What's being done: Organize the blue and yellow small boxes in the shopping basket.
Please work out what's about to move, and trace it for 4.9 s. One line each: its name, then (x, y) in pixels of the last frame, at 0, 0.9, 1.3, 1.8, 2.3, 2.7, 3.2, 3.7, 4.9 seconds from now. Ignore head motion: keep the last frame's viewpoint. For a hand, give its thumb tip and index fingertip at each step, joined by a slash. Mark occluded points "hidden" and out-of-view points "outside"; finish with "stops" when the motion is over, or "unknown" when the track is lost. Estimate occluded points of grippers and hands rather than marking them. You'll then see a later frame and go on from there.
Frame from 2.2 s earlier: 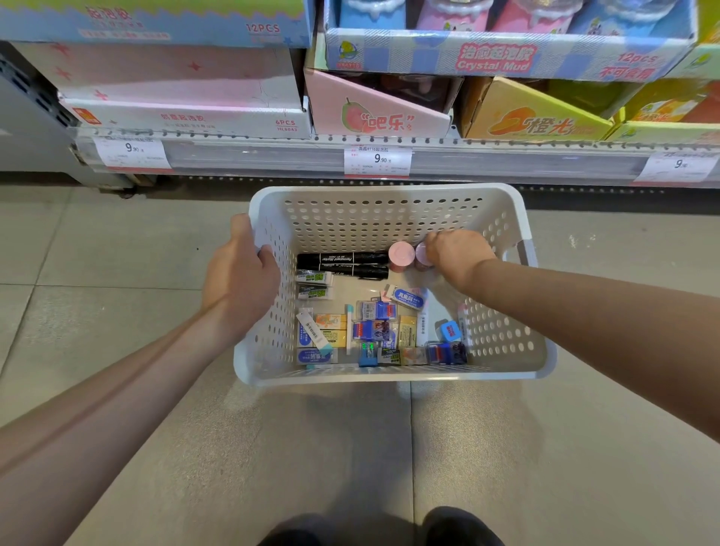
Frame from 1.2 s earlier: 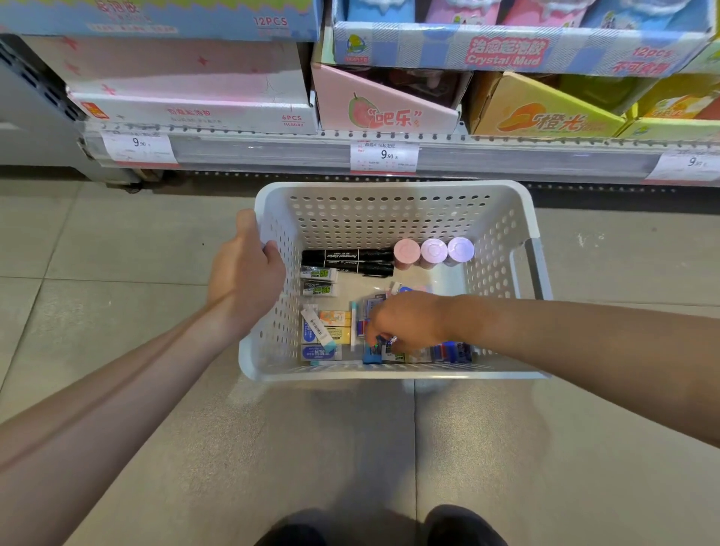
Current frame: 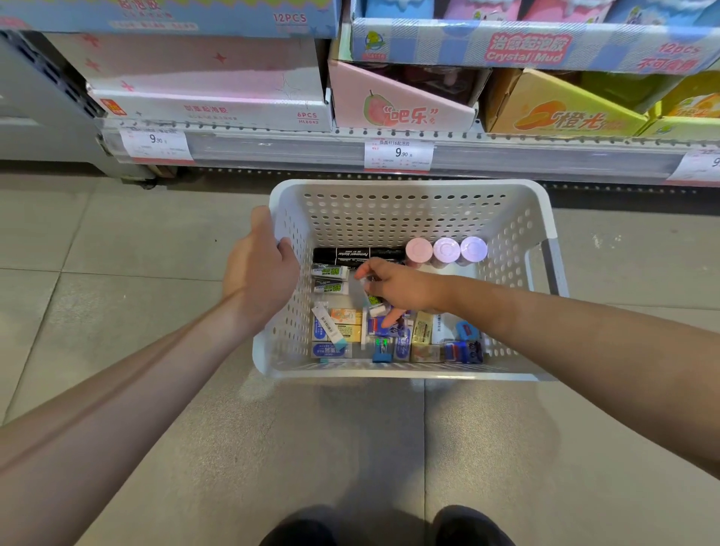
small green, black and white box: (375, 302) (329, 285) stops
small white box with blue oval label: (321, 331) (321, 331) (321, 331) (321, 331) (321, 331) (321, 331) (321, 331) (321, 331) (348, 335)
right hand: (364, 287)/(354, 281) (340, 284)/(352, 275) (339, 282)/(353, 277) (343, 284)/(350, 280) (359, 283)/(352, 278) (382, 297)/(373, 295) (333, 326)/(338, 304) (319, 329)/(320, 303) (361, 324)/(329, 314)

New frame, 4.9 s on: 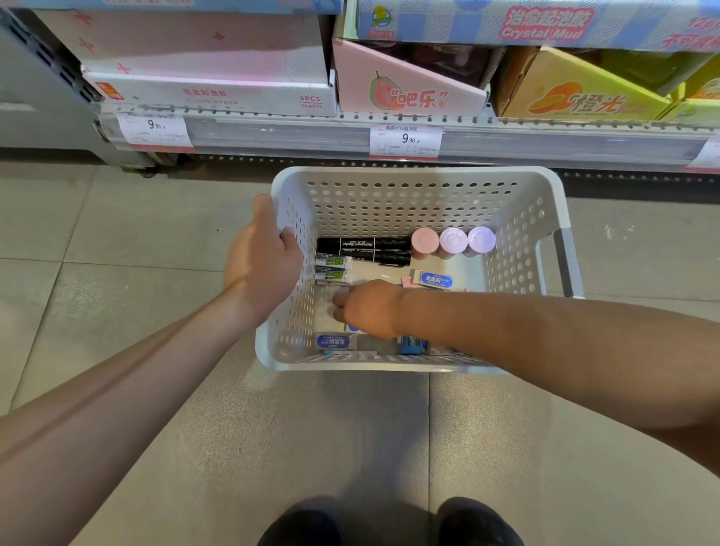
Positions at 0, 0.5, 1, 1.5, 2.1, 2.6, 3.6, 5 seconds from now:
small white box with blue oval label: (352, 326) (332, 319) (333, 325) stops
right hand: (366, 316)/(333, 305) (336, 305)/(334, 306) (341, 310)/(328, 310) (350, 322)/(316, 303) (357, 335)/(360, 338) (360, 346)/(367, 352) (358, 327)/(343, 322) (435, 274)/(422, 272)

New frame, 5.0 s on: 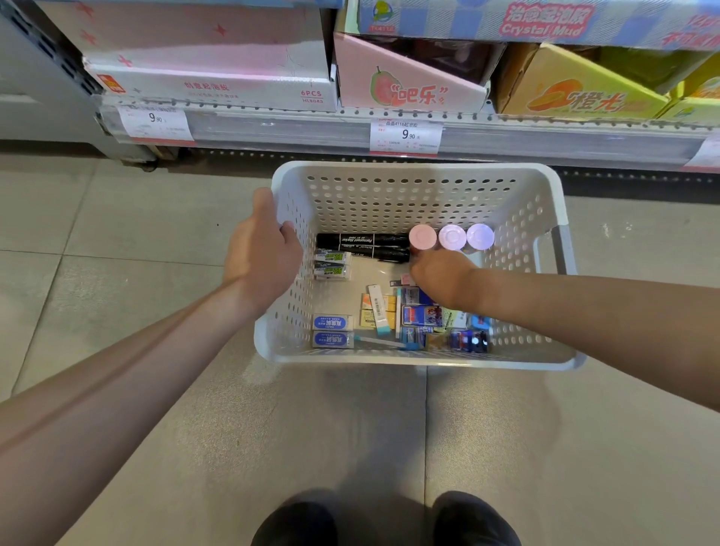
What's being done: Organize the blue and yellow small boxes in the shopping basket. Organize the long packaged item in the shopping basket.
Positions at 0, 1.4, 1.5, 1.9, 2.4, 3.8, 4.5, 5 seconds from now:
small white box with blue oval label: hidden (331, 301) (330, 305) (327, 321) stops
right hand: (434, 270)/(421, 269) (344, 299)/(334, 291) (342, 302)/(330, 297) (337, 330)/(338, 319) (357, 311)/(339, 311) (413, 315)/(404, 314) (422, 320)/(413, 318) (343, 307)/(338, 298)

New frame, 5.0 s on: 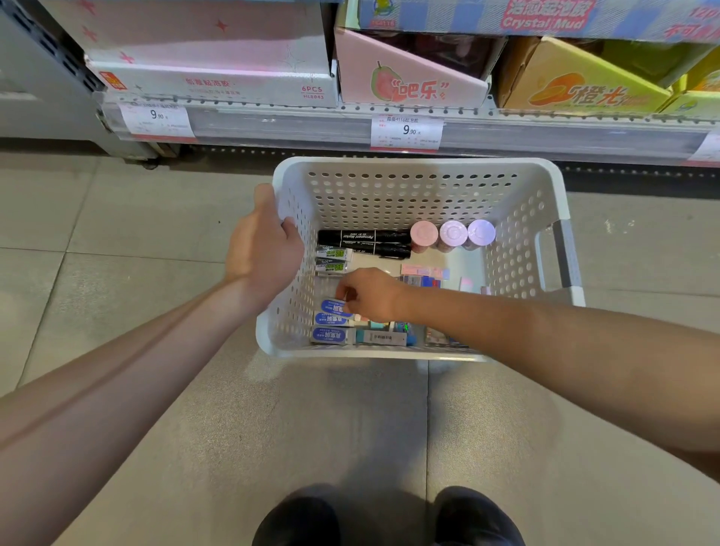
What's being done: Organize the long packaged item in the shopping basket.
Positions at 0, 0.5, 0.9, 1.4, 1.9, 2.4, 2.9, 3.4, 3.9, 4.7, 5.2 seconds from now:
long white and purple pack with teal end: (378, 314) (378, 314) (378, 314) (378, 314) (378, 314) (392, 313) (389, 267) stops
long white and purple pack with teal end: (381, 337) (381, 337) (381, 337) (382, 338) (375, 307) (376, 307) (376, 308) (373, 298) (367, 314) (365, 319) (362, 320)
right hand: (345, 304)/(340, 295) (339, 306)/(332, 299) (354, 306)/(332, 302) (390, 328)/(380, 327) (388, 314)/(367, 299) (408, 312)/(370, 292) (380, 309)/(363, 306) (378, 299)/(377, 298) (368, 301)/(360, 293) (373, 302)/(360, 289) (370, 294)/(355, 286)

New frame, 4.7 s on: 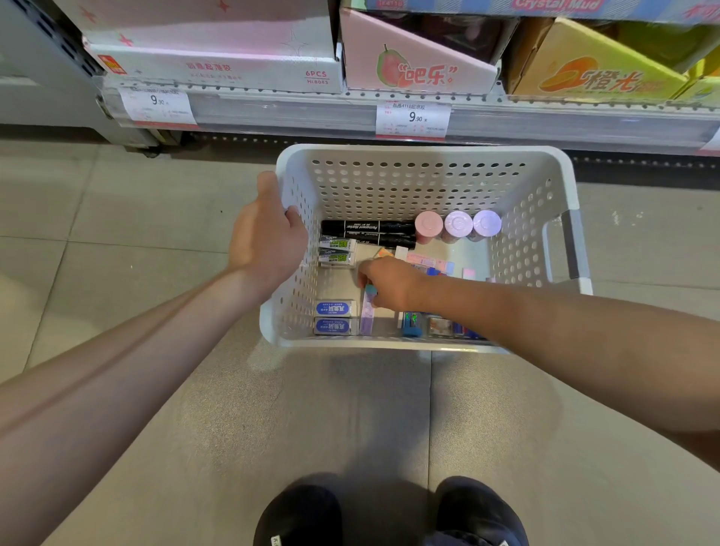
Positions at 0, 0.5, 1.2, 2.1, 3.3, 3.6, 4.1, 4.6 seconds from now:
long white and purple pack with teal end: (401, 254) (401, 254) (401, 254) (401, 254) (401, 254) (401, 254) (392, 273) (388, 287)
long white and purple pack with teal end: (399, 319) (399, 319) (400, 313) (385, 297) (380, 320) (379, 322) (378, 311) (378, 311)
right hand: (377, 293)/(363, 280) (373, 284)/(359, 276) (402, 286)/(397, 287) (383, 276)/(381, 280) (387, 289)/(371, 284) (381, 296)/(368, 284) (403, 266)/(382, 250) (396, 282)/(383, 270)

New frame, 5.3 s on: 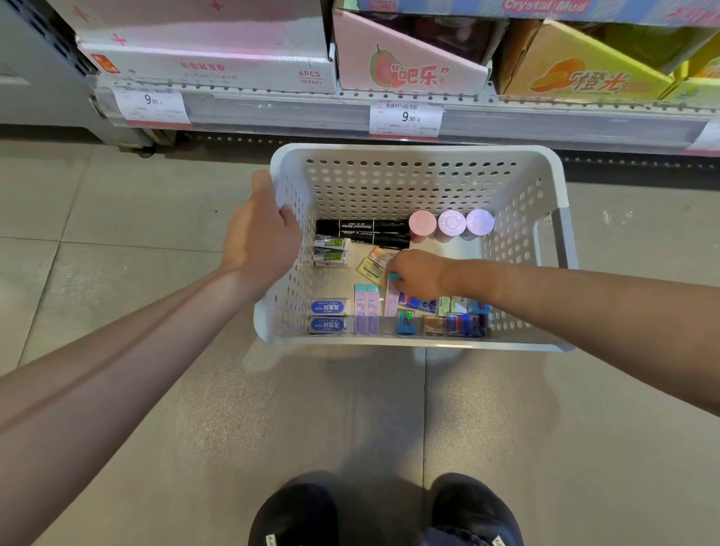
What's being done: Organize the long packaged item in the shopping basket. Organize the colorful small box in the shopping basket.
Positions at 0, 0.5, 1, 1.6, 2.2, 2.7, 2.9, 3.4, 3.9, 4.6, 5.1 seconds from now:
long white and purple pack with teal end: (393, 295) (387, 310) (390, 311) (387, 313) (386, 319) (385, 309) stops
long white pack with teal end: (459, 304) (459, 304) (459, 304) (459, 304) (459, 304) (459, 304) (459, 304) (458, 303) (444, 293) (396, 293) (399, 313)
right hand: (392, 284)/(398, 289) (389, 293)/(383, 278) (393, 283)/(368, 276) (390, 287)/(382, 284) (393, 290)/(361, 278) (463, 279)/(459, 282) (467, 275)/(455, 278) (470, 271)/(459, 277) (458, 278)/(452, 274) (394, 285)/(386, 268) (392, 293)/(388, 292)

